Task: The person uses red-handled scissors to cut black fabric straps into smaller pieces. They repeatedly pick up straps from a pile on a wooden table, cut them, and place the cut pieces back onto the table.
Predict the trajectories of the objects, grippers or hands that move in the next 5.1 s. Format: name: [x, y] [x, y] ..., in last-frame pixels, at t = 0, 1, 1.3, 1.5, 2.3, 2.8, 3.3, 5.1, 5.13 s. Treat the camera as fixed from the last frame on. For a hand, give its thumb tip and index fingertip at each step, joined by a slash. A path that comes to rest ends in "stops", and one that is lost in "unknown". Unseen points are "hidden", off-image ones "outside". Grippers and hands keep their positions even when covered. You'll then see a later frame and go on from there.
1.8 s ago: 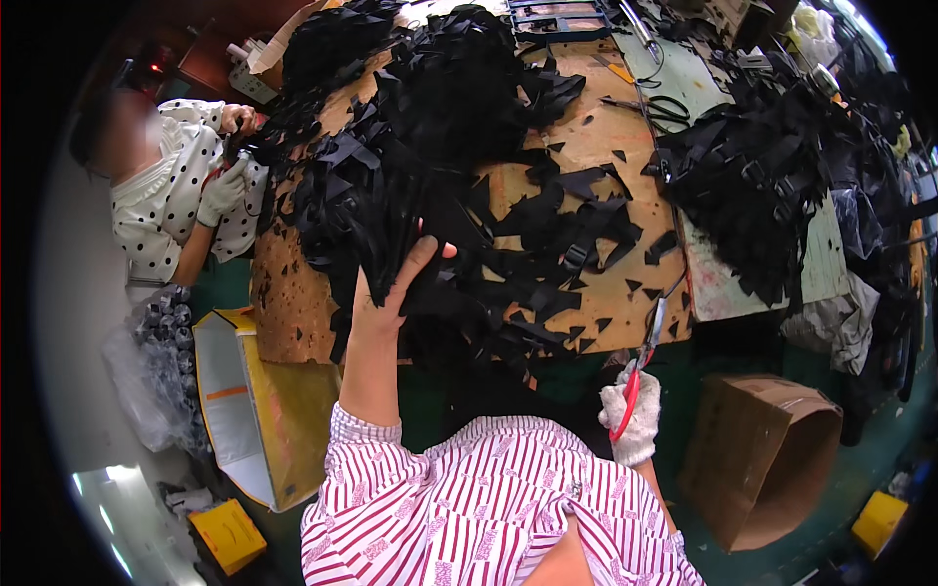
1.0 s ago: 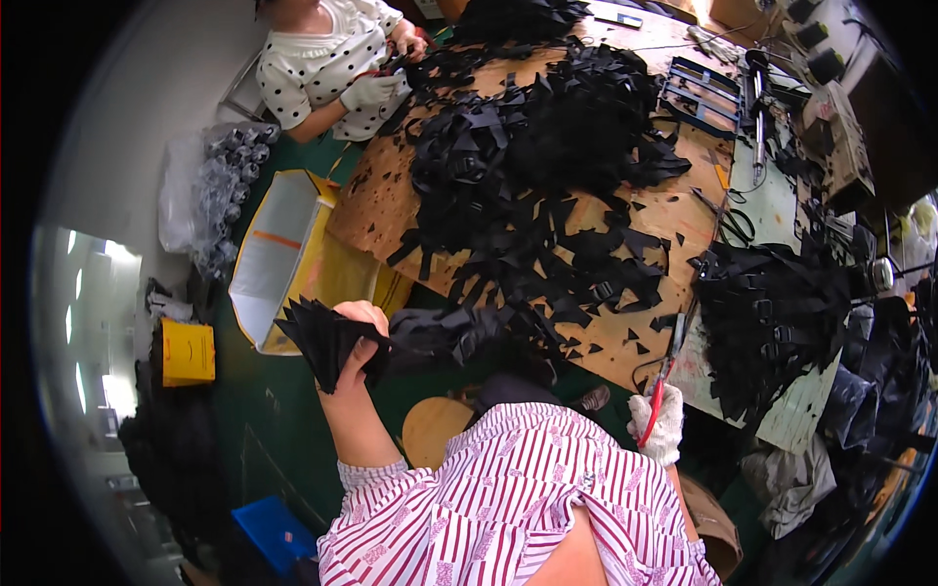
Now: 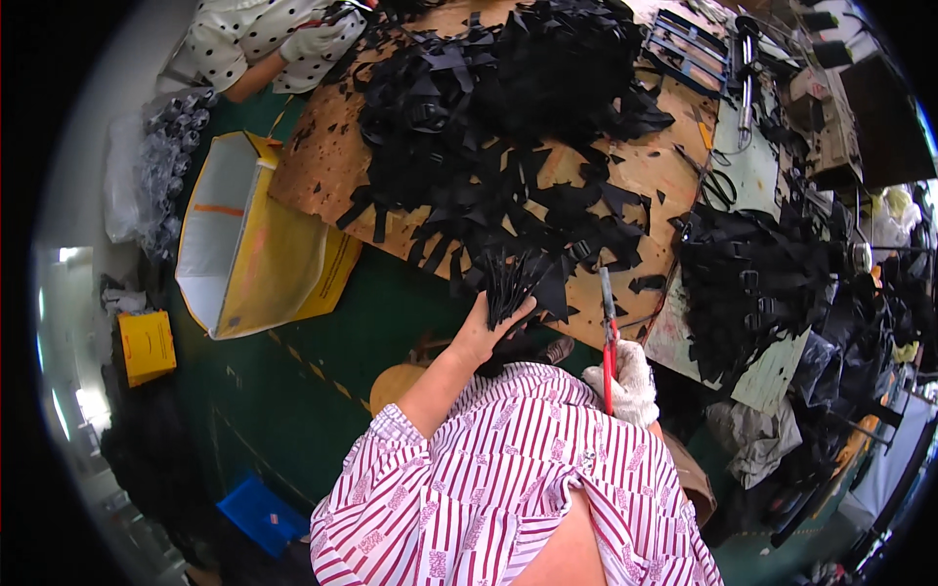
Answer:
red-handled scissors: [611, 334] [593, 340] [596, 343] [607, 340] [599, 347] stops
large bundle of black straps: [507, 287] [528, 293] [528, 293] [516, 286] [540, 287] [543, 290] [552, 301] [560, 320] [560, 319]
left hand: [524, 307]/[526, 289] [552, 304]/[545, 292] [541, 312]/[543, 294] [531, 303]/[533, 293] [564, 306]/[564, 299] [565, 305]/[567, 308] [570, 316]/[570, 318] [574, 329]/[572, 330] [575, 330]/[572, 331]
right hand: [588, 373]/[611, 350] [588, 380]/[596, 355] [585, 379]/[596, 359] [596, 377]/[609, 359] [597, 377]/[589, 363] [586, 378]/[588, 357] [585, 378]/[588, 361] stops

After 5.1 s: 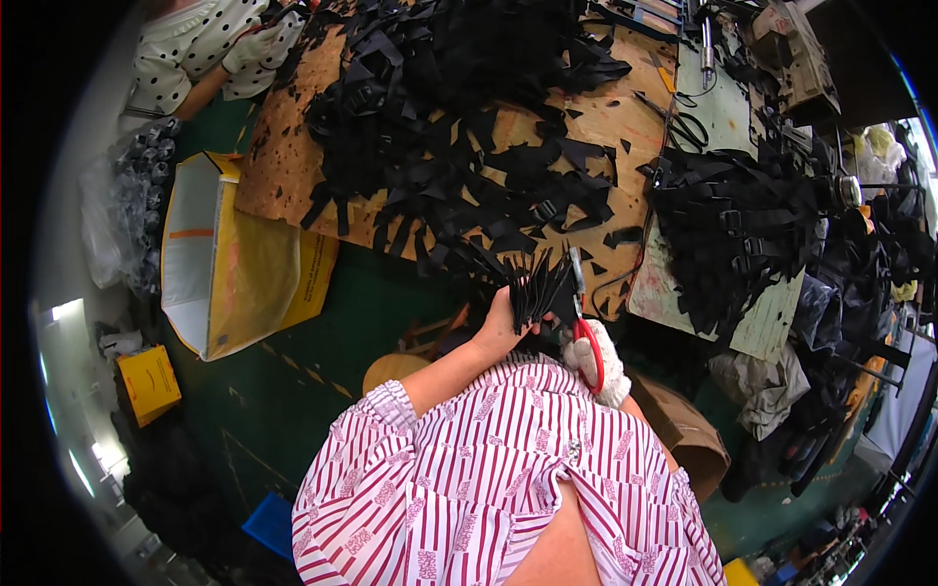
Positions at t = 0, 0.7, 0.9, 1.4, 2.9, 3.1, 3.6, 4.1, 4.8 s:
red-handled scissors: [579, 311] [616, 302] [625, 301] [649, 326] [679, 392] [685, 375] [645, 340] [627, 324] [626, 303]
large bundle of black straps: [536, 290] [528, 308] [482, 292] [454, 156] [765, 217] [755, 214] stops
left hand: [549, 298]/[547, 300] [523, 304]/[535, 290] [517, 260]/[538, 255] [625, 198]/[586, 176] [792, 228]/[808, 184] [807, 214]/[819, 188] [542, 165]/[543, 161] [589, 156]/[587, 147] [597, 160]/[599, 151]
right hand: [576, 341]/[571, 336] [611, 320]/[597, 323] [609, 322]/[607, 319] [629, 340]/[632, 334] [667, 395]/[662, 395] [668, 381]/[675, 374] [617, 364]/[634, 351] [603, 350]/[621, 337] [612, 339]/[628, 325]

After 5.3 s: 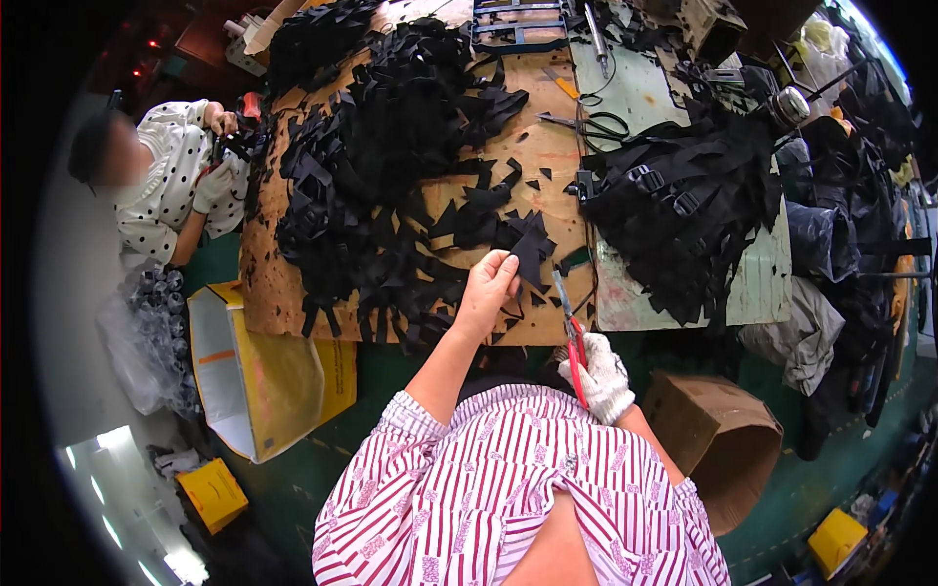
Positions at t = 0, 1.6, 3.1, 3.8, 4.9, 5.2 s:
red-handled scissors: [570, 325] [574, 334] [599, 320] [563, 313] [559, 328] [559, 331]
black strap with triangular end: [528, 249] [557, 309] [536, 234] stops
small bunch of black straps: hidden hidden [479, 188] [435, 245] [519, 291] [525, 294]
left hand: [515, 258]/[519, 267] [547, 312]/[549, 320] [492, 214]/[487, 194] [445, 231]/[458, 234] [534, 295]/[530, 294] [534, 300]/[530, 298]
right hand: [566, 367]/[580, 341] [569, 369]/[571, 355] [592, 341]/[593, 335] [557, 353]/[567, 330] [549, 365]/[564, 345] [549, 366]/[563, 347]

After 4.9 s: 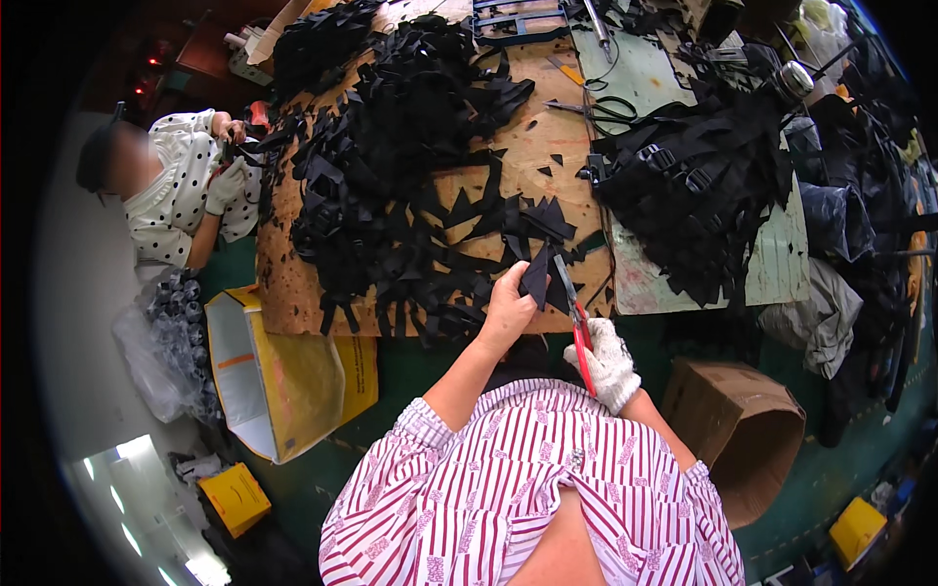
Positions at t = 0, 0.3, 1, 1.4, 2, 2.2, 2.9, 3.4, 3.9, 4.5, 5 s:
red-handled scissors: [576, 314] [577, 316] [575, 317] [612, 306] [611, 309] [612, 313] [600, 307] [585, 303] [570, 306] stops
small bunch of black straps: [535, 277] [541, 279] [537, 289] [505, 298] [502, 229] [545, 234] [446, 206] [488, 227] [506, 264] [522, 276] [527, 286]
left hand: [550, 280]/[546, 280] [550, 286]/[546, 284] [548, 295]/[543, 295] [504, 306]/[505, 278] [483, 228]/[493, 211] [523, 233]/[539, 212] [464, 198]/[477, 191] [491, 230]/[494, 240] [534, 258]/[528, 267] [549, 275]/[542, 285] [550, 287]/[538, 299]
right hand: [568, 351]/[582, 331] [568, 352]/[581, 333] [575, 349]/[576, 342] [602, 330]/[605, 324] [598, 333]/[603, 329] [600, 341]/[604, 335] [590, 340]/[598, 324] [576, 344]/[588, 321] [565, 352]/[589, 307] [564, 352]/[582, 332] [564, 352]/[578, 332]

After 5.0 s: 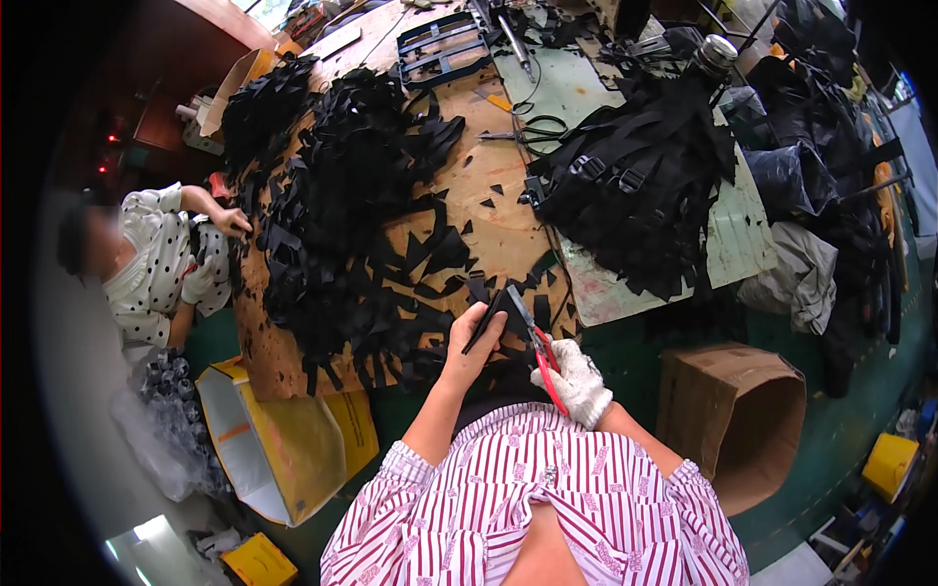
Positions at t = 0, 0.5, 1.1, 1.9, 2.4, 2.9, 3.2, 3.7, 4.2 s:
small bunch of black straps: [485, 319] [488, 329] [494, 332] [474, 317] [483, 327] [487, 334] stops
left hand: [508, 316]/[499, 330] [510, 321]/[500, 335] [514, 325]/[509, 339] [488, 310]/[490, 327] [501, 317]/[504, 331] [506, 320]/[507, 335] [502, 321]/[505, 335] [503, 325]/[503, 340] [503, 329]/[505, 340]
right hand: [535, 375]/[546, 353] [538, 380]/[547, 361] [544, 376]/[552, 358] [547, 382]/[553, 368] [556, 358]/[549, 365] [555, 354]/[549, 364] [540, 374]/[547, 362] [544, 378]/[544, 361] [538, 372]/[544, 364]

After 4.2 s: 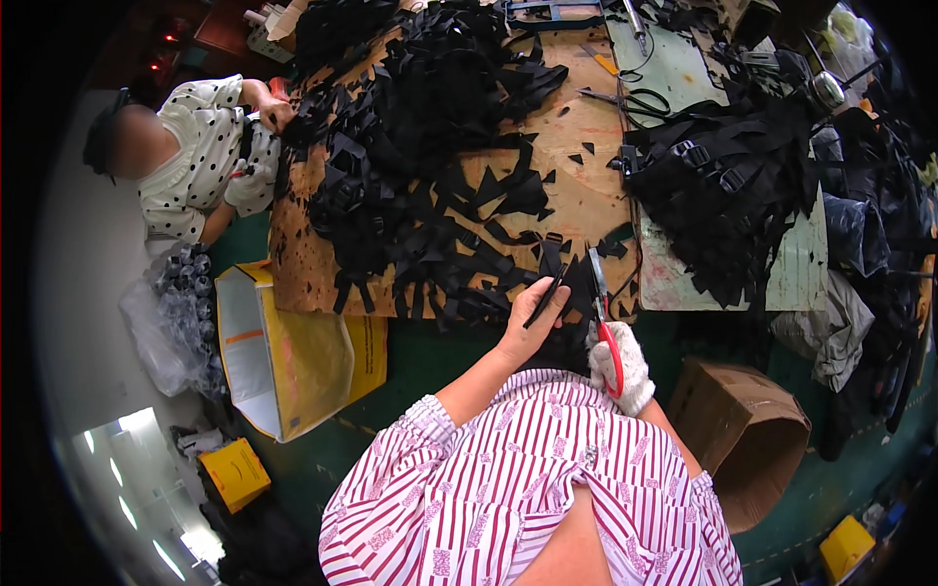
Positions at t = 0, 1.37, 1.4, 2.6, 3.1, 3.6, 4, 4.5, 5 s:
red-handled scissors: [602, 308] [633, 286] [634, 285] [641, 230] [611, 252] [608, 304] [598, 306] stops
small bunch of black straps: [545, 294] [477, 183] [480, 180] [570, 298] [567, 290] [525, 262] [533, 269] [542, 278] [554, 290]
left hand: [570, 289]/[566, 301] [492, 186]/[491, 182] [494, 185]/[493, 182] [578, 302]/[583, 286] [581, 300]/[595, 294] [546, 257]/[551, 263] [557, 267]/[557, 272] [566, 280]/[564, 282] [567, 297]/[559, 293]
right hand: [592, 342]/[596, 335] [621, 310]/[622, 307] [620, 311]/[621, 308] [606, 288]/[612, 259] [598, 298]/[616, 269] [596, 357]/[617, 321] [590, 358]/[613, 321] [591, 355]/[612, 321] [588, 353]/[604, 327]

